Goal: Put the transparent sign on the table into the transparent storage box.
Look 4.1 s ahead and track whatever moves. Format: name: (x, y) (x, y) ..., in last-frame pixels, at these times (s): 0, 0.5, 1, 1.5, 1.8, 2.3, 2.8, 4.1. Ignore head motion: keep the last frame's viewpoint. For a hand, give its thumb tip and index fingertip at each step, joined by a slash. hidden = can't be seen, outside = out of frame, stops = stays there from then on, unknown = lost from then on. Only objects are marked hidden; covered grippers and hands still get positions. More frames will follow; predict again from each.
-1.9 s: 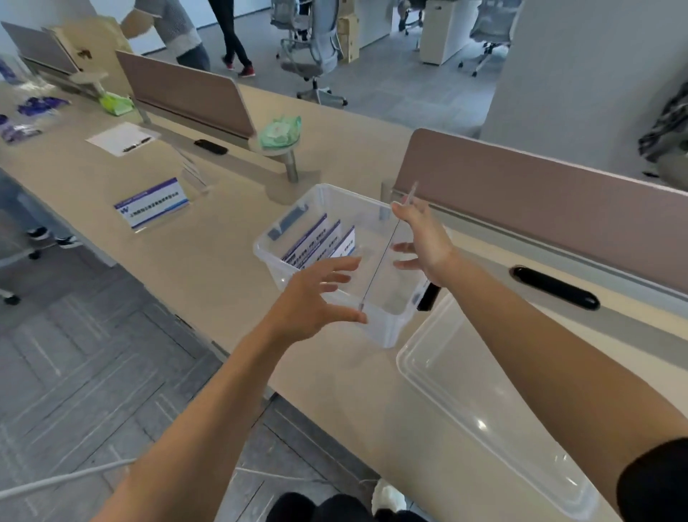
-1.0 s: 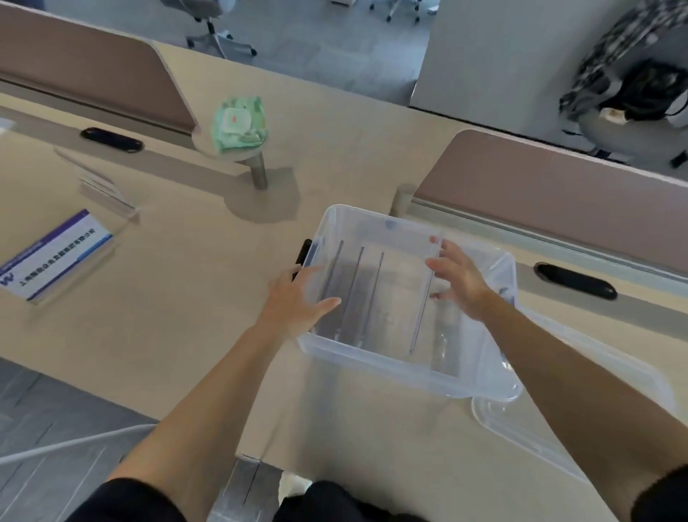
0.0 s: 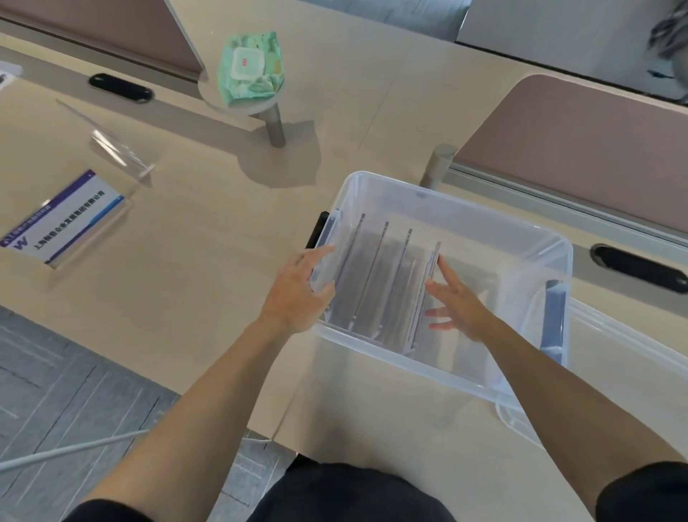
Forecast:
clear acrylic name sign with W logo: (62, 219) (62, 219) (62, 219) (62, 219) (62, 219) (62, 219) (62, 219) (73, 172)
left hand: (328, 281)/(333, 244) (327, 281)/(335, 244) (327, 281)/(335, 244) (335, 281)/(335, 246) (299, 284)/(301, 270) (57, 345)/(66, 341) outside (50, 200)/(35, 200)
right hand: (421, 276)/(434, 254) (417, 272)/(428, 250) (418, 272)/(429, 250) (418, 264)/(425, 255) (403, 249)/(400, 252) (131, 303)/(148, 302) (67, 217)/(86, 213) (118, 141)/(121, 137)

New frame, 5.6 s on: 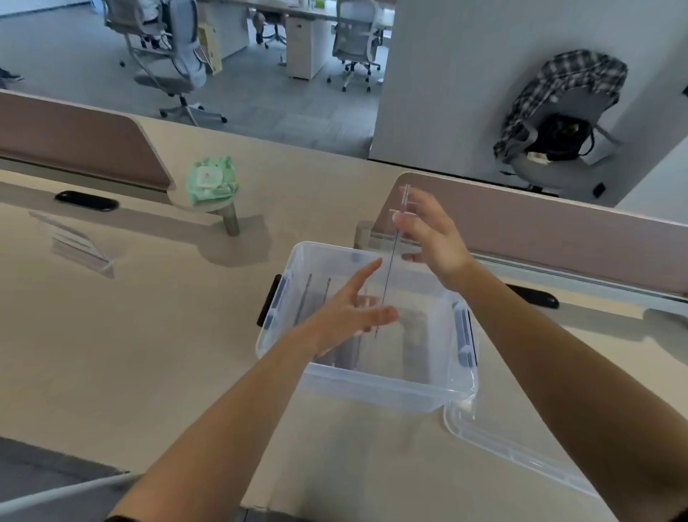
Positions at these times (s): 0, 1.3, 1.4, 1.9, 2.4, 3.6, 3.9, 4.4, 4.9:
clear acrylic name sign with W logo: (391, 262) (389, 329) (387, 333) (391, 337) (390, 338) (382, 332) (377, 343) stops
left hand: (407, 313)/(388, 261) (301, 314)/(288, 283) (299, 314)/(286, 281) (294, 313)/(287, 279) (293, 313)/(287, 280) (296, 313)/(288, 280) (278, 300)/(264, 284) (167, 343)/(170, 341) (19, 326)/(21, 323)
right hand: (396, 214)/(401, 191) (386, 296)/(388, 281) (385, 302)/(387, 287) (392, 305)/(404, 288) (389, 322)/(392, 301) (377, 322)/(383, 297) (379, 301)/(384, 289) (249, 303)/(251, 308) (109, 285)/(121, 291)

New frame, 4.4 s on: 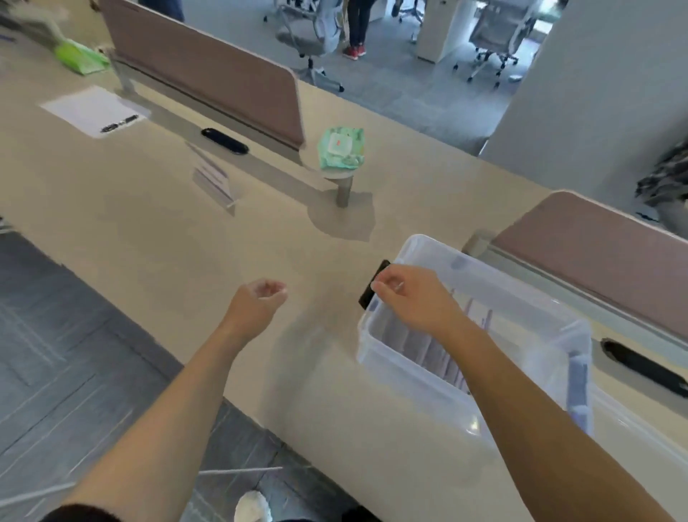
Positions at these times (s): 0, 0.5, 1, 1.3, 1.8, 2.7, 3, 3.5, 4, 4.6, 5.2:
clear acrylic name sign with bank logo: (212, 176) (212, 176) (212, 176) (212, 176) (226, 183) (331, 219) (388, 216) (444, 289) (574, 315) (556, 341) (494, 365)
left hand: (285, 295)/(287, 293) (178, 241)/(179, 238) (163, 180)/(158, 179) (192, 168)/(189, 146) (212, 177)/(217, 168) (307, 230)/(293, 237) (363, 228)/(347, 237) (388, 356)/(425, 303) (519, 388)/(559, 329) (454, 337)/(447, 303) (419, 310)/(412, 286)
right hand: (378, 284)/(375, 289) (256, 228)/(263, 236) (230, 175)/(239, 182) (223, 180)/(236, 179) (241, 188)/(245, 193) (353, 197)/(353, 205) (401, 183)/(404, 194) (496, 231)/(501, 231) (616, 263)/(616, 252) (572, 307)/(563, 290) (497, 332)/(503, 323)

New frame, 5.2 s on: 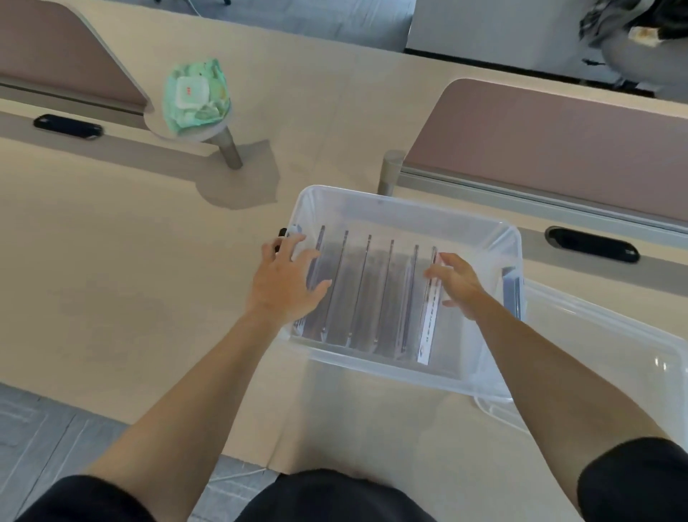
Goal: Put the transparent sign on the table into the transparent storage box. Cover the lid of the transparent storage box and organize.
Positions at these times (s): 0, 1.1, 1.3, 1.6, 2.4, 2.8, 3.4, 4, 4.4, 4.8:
clear acrylic name sign with bank logo: (429, 306) (445, 308) (438, 307) stops
transparent storage box lid: (589, 368) (589, 368) (589, 368) (589, 368) (589, 368) (589, 368) (589, 368) (569, 379) (552, 383) (565, 374)
left hand: (327, 281)/(317, 253) (333, 283)/(318, 261) (333, 282)/(318, 261) (332, 282)/(317, 257) (333, 282)/(316, 257) (332, 284)/(316, 260) (515, 320)/(513, 299) (586, 348)/(587, 299) (569, 351)/(569, 294) (588, 329)/(574, 290)
right hand: (424, 271)/(433, 255) (437, 316)/(452, 275) (429, 316)/(445, 275) (427, 313)/(442, 272) (426, 317)/(439, 272) (428, 316)/(439, 273) (615, 334)/(615, 342) (663, 379)/(684, 338) (632, 377)/(634, 316) (653, 355)/(657, 309)

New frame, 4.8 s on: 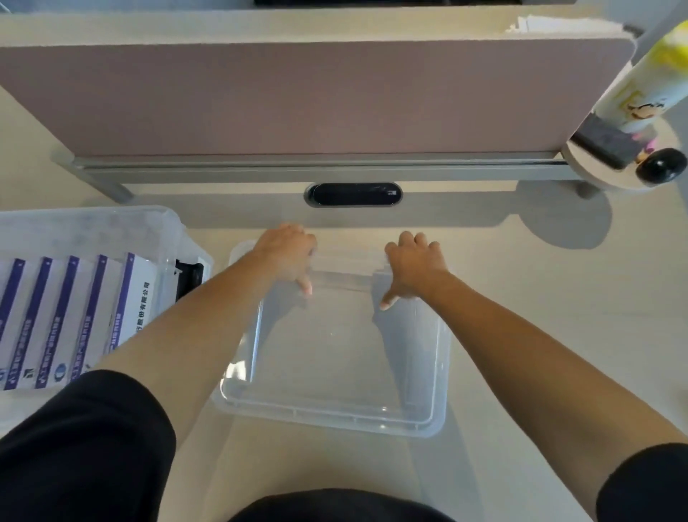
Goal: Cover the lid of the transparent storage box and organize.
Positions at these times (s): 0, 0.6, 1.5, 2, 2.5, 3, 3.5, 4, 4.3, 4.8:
transparent storage box lid: (338, 339) (280, 471) (354, 397) (367, 400) (351, 381) outside (24, 323) (27, 312) (36, 311) (43, 309)
left hand: (311, 297)/(308, 255) (309, 424)/(294, 375) (291, 411)/(251, 381) (296, 394)/(249, 371) (263, 398)/(174, 335) outside outside outside outside outside
right hand: (380, 306)/(394, 253) (395, 407)/(421, 379) (435, 426)/(463, 401) (453, 388)/(474, 403) (490, 374)/(524, 380) (170, 386)/(173, 387) (153, 299)/(179, 285) (155, 296)/(182, 277) (161, 299)/(183, 286) (162, 295)/(187, 279)

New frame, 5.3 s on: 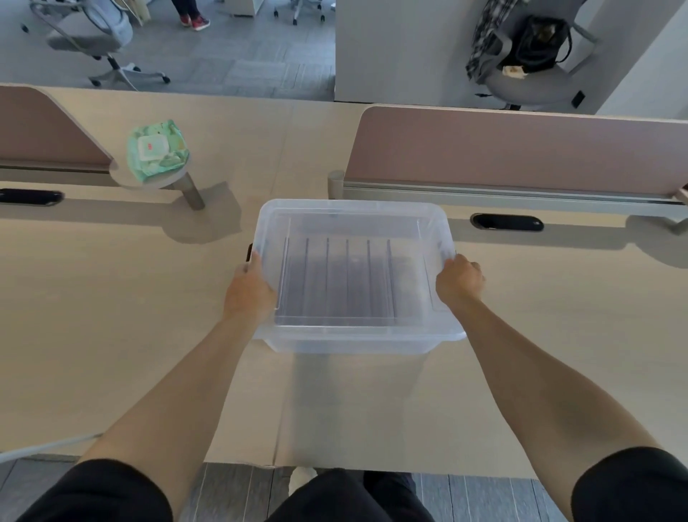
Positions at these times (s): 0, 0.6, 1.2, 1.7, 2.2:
left hand: (262, 286)/(252, 250) (351, 259)/(336, 228) (315, 251)/(297, 231) (271, 245)/(248, 264) (317, 246)/(253, 257)
right hand: (451, 269)/(452, 268) (369, 259)/(379, 230) (397, 243)/(411, 221) (431, 239)/(445, 266) (401, 248)/(445, 253)

